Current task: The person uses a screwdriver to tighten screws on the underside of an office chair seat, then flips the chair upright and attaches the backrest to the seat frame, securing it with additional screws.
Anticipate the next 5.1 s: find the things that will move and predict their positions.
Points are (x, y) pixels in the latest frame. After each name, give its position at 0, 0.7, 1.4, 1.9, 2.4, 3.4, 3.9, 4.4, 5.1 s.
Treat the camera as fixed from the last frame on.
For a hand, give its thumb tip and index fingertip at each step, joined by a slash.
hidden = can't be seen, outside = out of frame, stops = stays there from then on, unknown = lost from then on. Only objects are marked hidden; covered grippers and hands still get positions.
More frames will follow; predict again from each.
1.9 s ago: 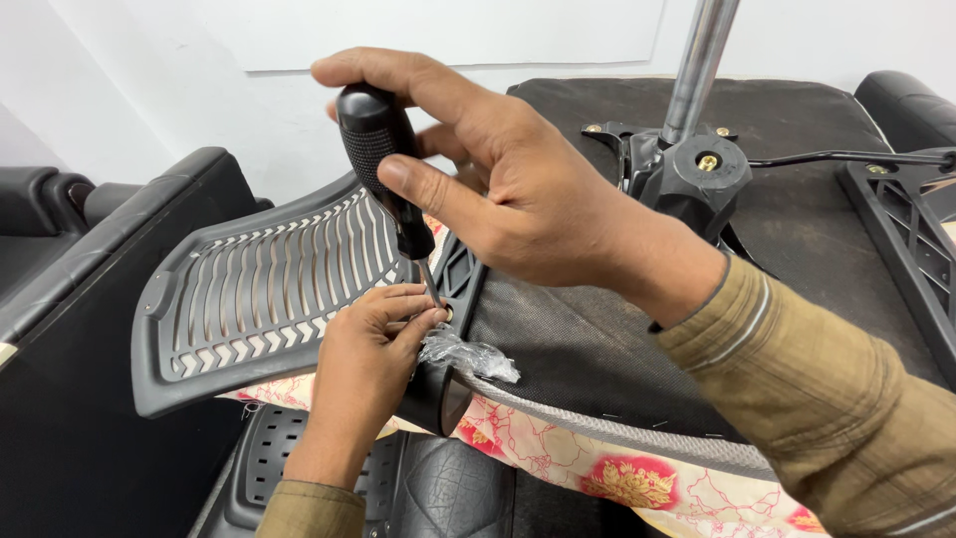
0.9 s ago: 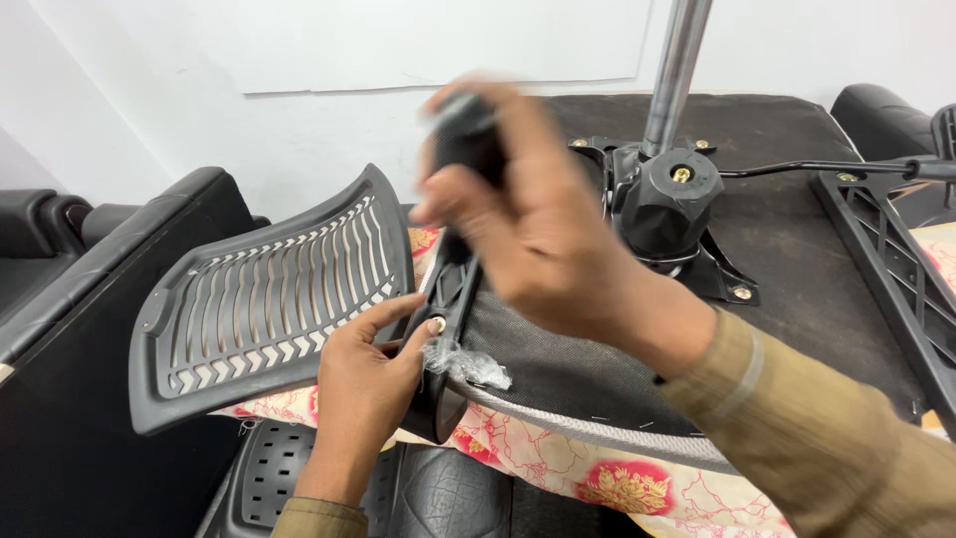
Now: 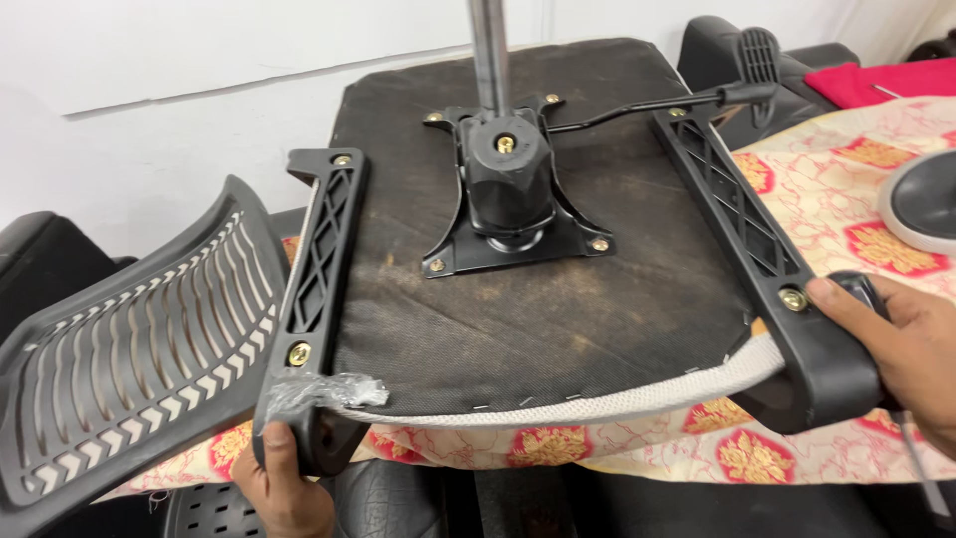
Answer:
black-handled screwdriver: (874, 336) (944, 314) outside (871, 93) (859, 119) hidden hidden hidden outside
office chair seat with armrests: (530, 247) (543, 222) (546, 120) (536, 90) (530, 86) (515, 74) (532, 86) (566, 83) (510, 103)
left hand: (274, 421)/(309, 410) (233, 293)/(281, 307) (246, 76)/(270, 126) (304, 160)/(290, 171) (303, 156)/(293, 170) (268, 82)/(255, 87) (260, 150)/(252, 176) (296, 123)/(274, 121) (201, 153)/(213, 185)
right hand: (826, 297)/(810, 319) (886, 266)/(859, 265) (879, 46)/(877, 103) (792, 109)/(815, 105) (795, 90)/(796, 90) (786, 5)/(798, 21) outside/(796, 3) (828, 3)/(838, 0) (879, 96)/(914, 50)

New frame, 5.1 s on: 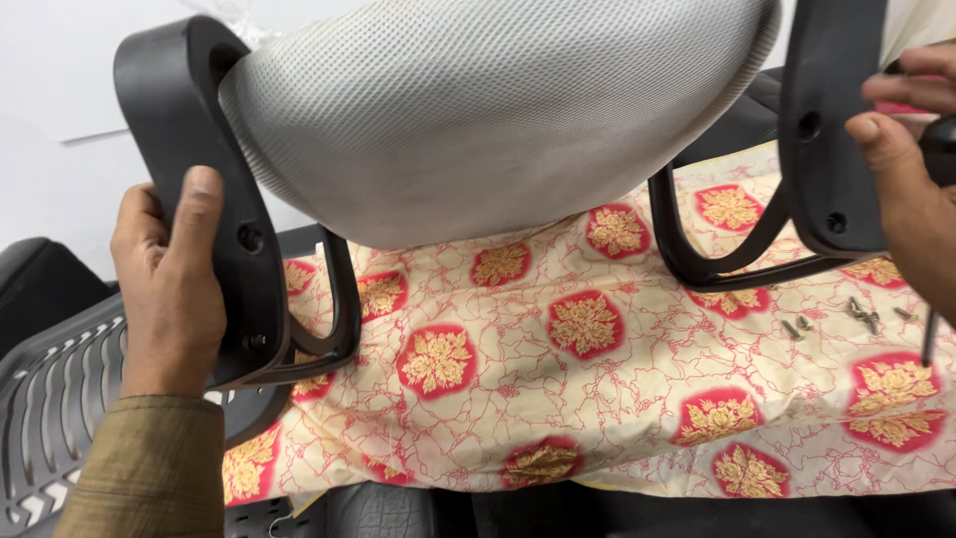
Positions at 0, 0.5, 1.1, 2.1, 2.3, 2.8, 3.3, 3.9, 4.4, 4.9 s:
black-handled screwdriver: (941, 202) (594, 319) (512, 355) (497, 365) (501, 362) (509, 365) (495, 413) outside outside (872, 283)
office chair seat with armrests: (500, 120) (528, 108) stops
black slatted chair backrest: (67, 403) (67, 403) (106, 381) (84, 380) (81, 387) outside outside hidden outside outside
left hand: (195, 173)/(206, 204) (146, 367)/(138, 407) (158, 408)/(179, 443) (191, 389)/(205, 372) (178, 384)/(183, 377) (86, 399)/(97, 384) outside/(105, 491) outside/(515, 530) outside (260, 496)/(196, 496)
right hand: (853, 116)/(885, 73) (537, 322)/(538, 297) (461, 364)/(459, 343) (453, 381)/(448, 359) (456, 379)/(451, 357) (463, 385)/(457, 367) (428, 466)/(419, 417) outside (786, 399)/(762, 296) (750, 339)/(748, 262)

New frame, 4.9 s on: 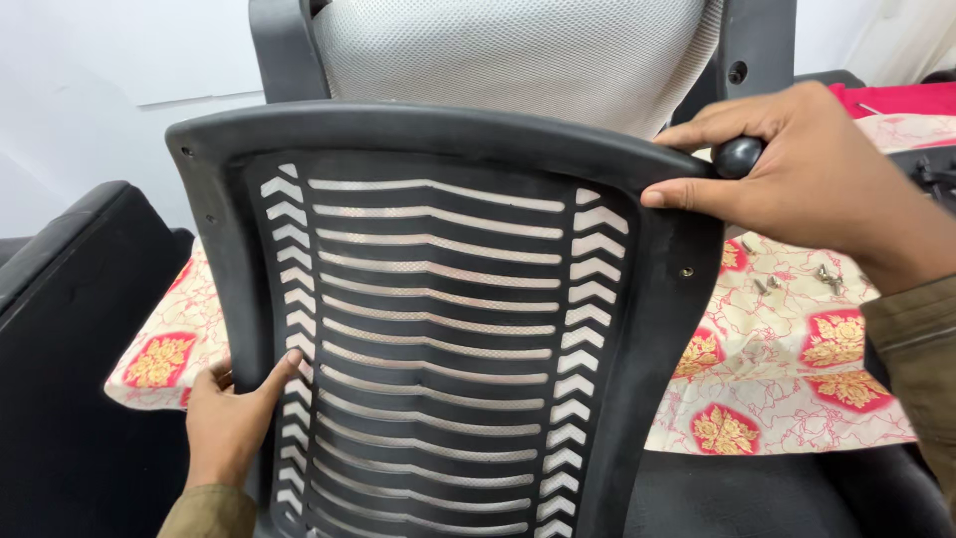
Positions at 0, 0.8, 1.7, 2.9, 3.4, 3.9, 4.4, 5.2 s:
black-handled screwdriver: (738, 157) (685, 471) (769, 468) (801, 416) (806, 390) (800, 386) (806, 395) hidden
black slatted chair backrest: (430, 336) (440, 355) (538, 351) (534, 306) (536, 296) (533, 292) (533, 296) (540, 363)
left hand: (294, 359)/(244, 363) (282, 405)/(261, 441) (386, 392)/(380, 413) (378, 353)/(366, 356) (379, 345)/(376, 373) (370, 344)/(367, 382) (374, 344)/(374, 375) (418, 417)/(389, 424)
right hand: (655, 204)/(660, 152) (621, 361)/(623, 397) (698, 355)/(705, 399) (705, 321)/(725, 351) (712, 307)/(738, 334) (717, 298)/(738, 328) (726, 304)/(747, 336) (679, 359)/(712, 385)

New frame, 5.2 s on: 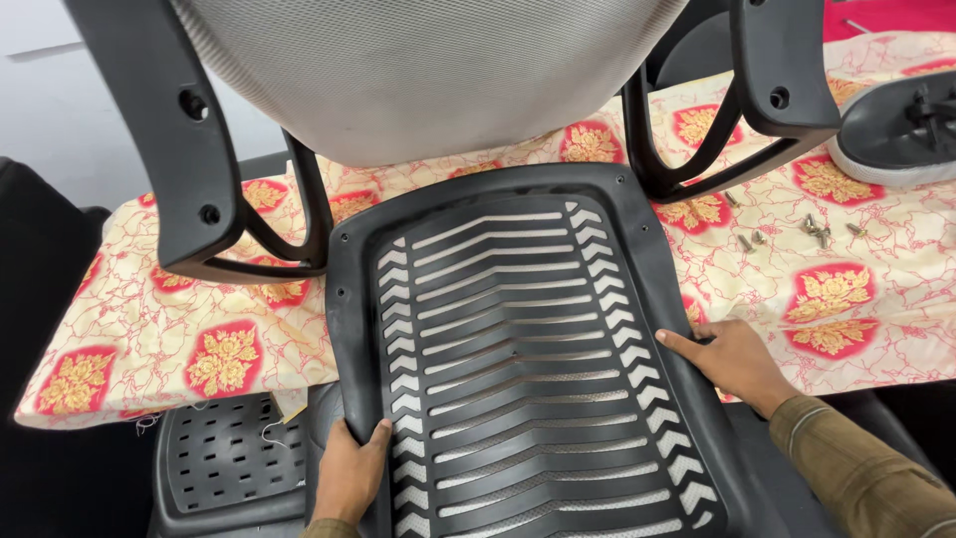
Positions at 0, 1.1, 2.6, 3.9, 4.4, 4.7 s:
black-handled screwdriver: hidden (783, 245) (505, 335) (568, 275) (783, 265) (784, 233)
black slatted chair backrest: (515, 359) (508, 335) stops
brass screw: hidden hidden (384, 308) (214, 105) stops
left hand: (386, 419)/(355, 426) (554, 367)/(533, 337) (382, 298)/(385, 288) (426, 199)/(423, 222) (644, 301)/(636, 314) (652, 308)/(645, 322)
right hand: (662, 337)/(695, 361) (762, 247)/(767, 244) (421, 304)/(414, 296) (528, 281)/(528, 268) (751, 259)/(759, 260) (756, 234)/(764, 233)

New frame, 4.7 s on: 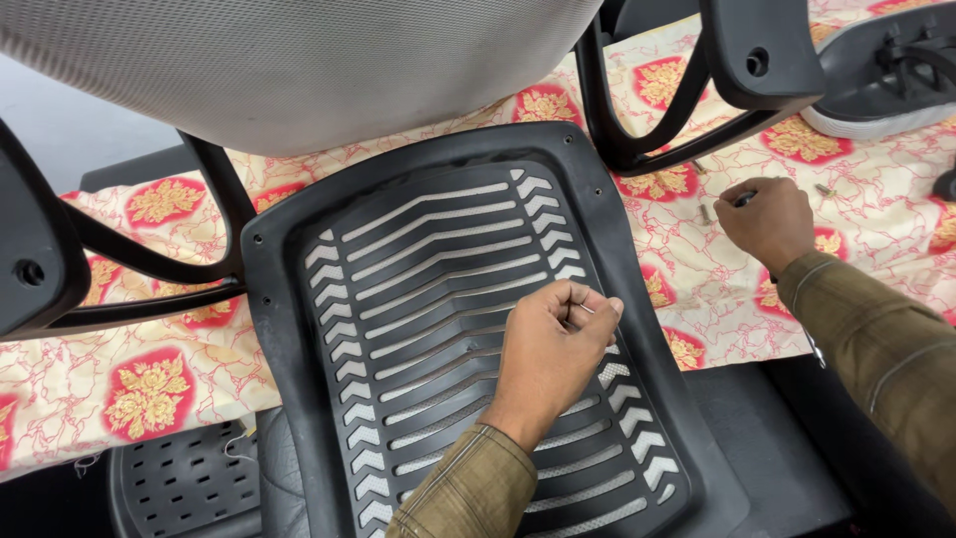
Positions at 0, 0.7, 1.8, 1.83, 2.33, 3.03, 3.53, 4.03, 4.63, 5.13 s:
black-handled screwdriver: (747, 200) hidden (861, 177) (856, 170) (759, 343) (758, 215) (781, 207) (783, 201) (802, 193) (799, 264)
brass screw: (698, 167) (689, 196) (772, 27) (768, 16) (685, 244) (674, 226) stops
brass screw: hidden hidden hidden hidden hidden hidden hidden hidden (765, 190) (720, 214)
left hand: (616, 305)/(609, 319) (585, 328)/(585, 340) (757, 89)/(737, 48) (760, 82)/(738, 45) (670, 268)/(669, 263) (577, 132)/(586, 134) unknown
right hand: (718, 203)/(727, 200) (690, 198)/(685, 199) (812, 48)/(786, 38) (811, 36)/(785, 26) (696, 256)/(691, 247) (737, 218)/(740, 210) (779, 222)/(773, 203) (764, 215)/(770, 206) (768, 191)/(778, 188) (727, 227)/(736, 219)

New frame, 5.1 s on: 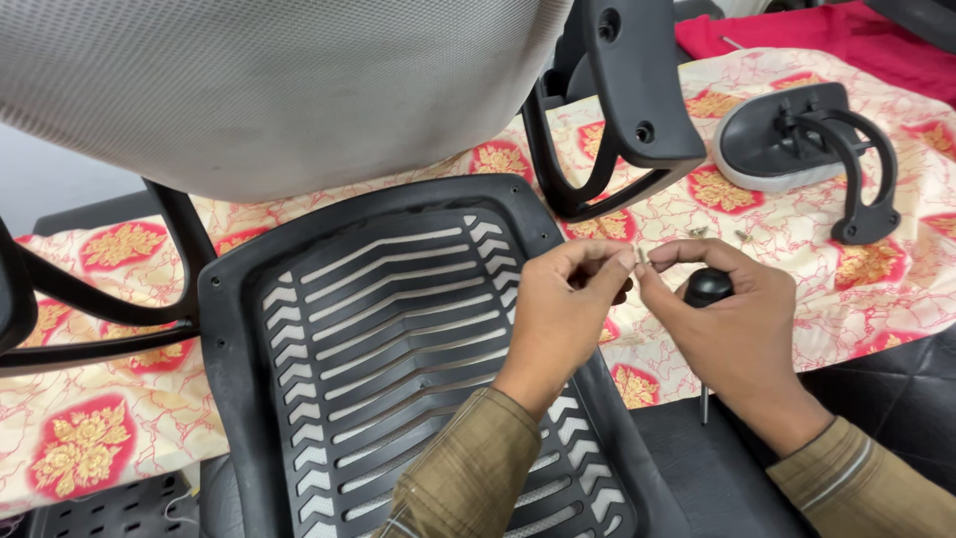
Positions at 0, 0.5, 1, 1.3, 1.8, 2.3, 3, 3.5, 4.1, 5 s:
black-handled screwdriver: (708, 299) (756, 177) (670, 89) (693, 169) hidden hidden (783, 491) (730, 407) (756, 398) (726, 415)
black slatted chair backrest: (411, 366) (411, 366) (411, 366) (411, 366) (431, 381) (432, 352) (434, 386) (429, 389) (431, 378) (485, 375)
brass screw: (641, 257) (655, 143) (634, 87) (622, 52) stops
left hand: (631, 254)/(632, 250) (638, 143)/(650, 144) (572, 209)/(583, 198) (508, 264)/(511, 251) (292, 403)/(231, 421) (276, 380)/(256, 400) (245, 401)/(234, 417) (230, 404)/(221, 423) (227, 409)/(221, 429) (511, 180)/(476, 141)
right hand: (648, 268)/(656, 261) (672, 132)/(690, 111) (627, 57)/(636, 55) (640, 156)/(651, 147) (593, 386)/(628, 375) (599, 381)/(645, 385) (640, 410)/(677, 418) (652, 407)/(692, 423) (699, 402)/(688, 377) (667, 412)/(672, 406)

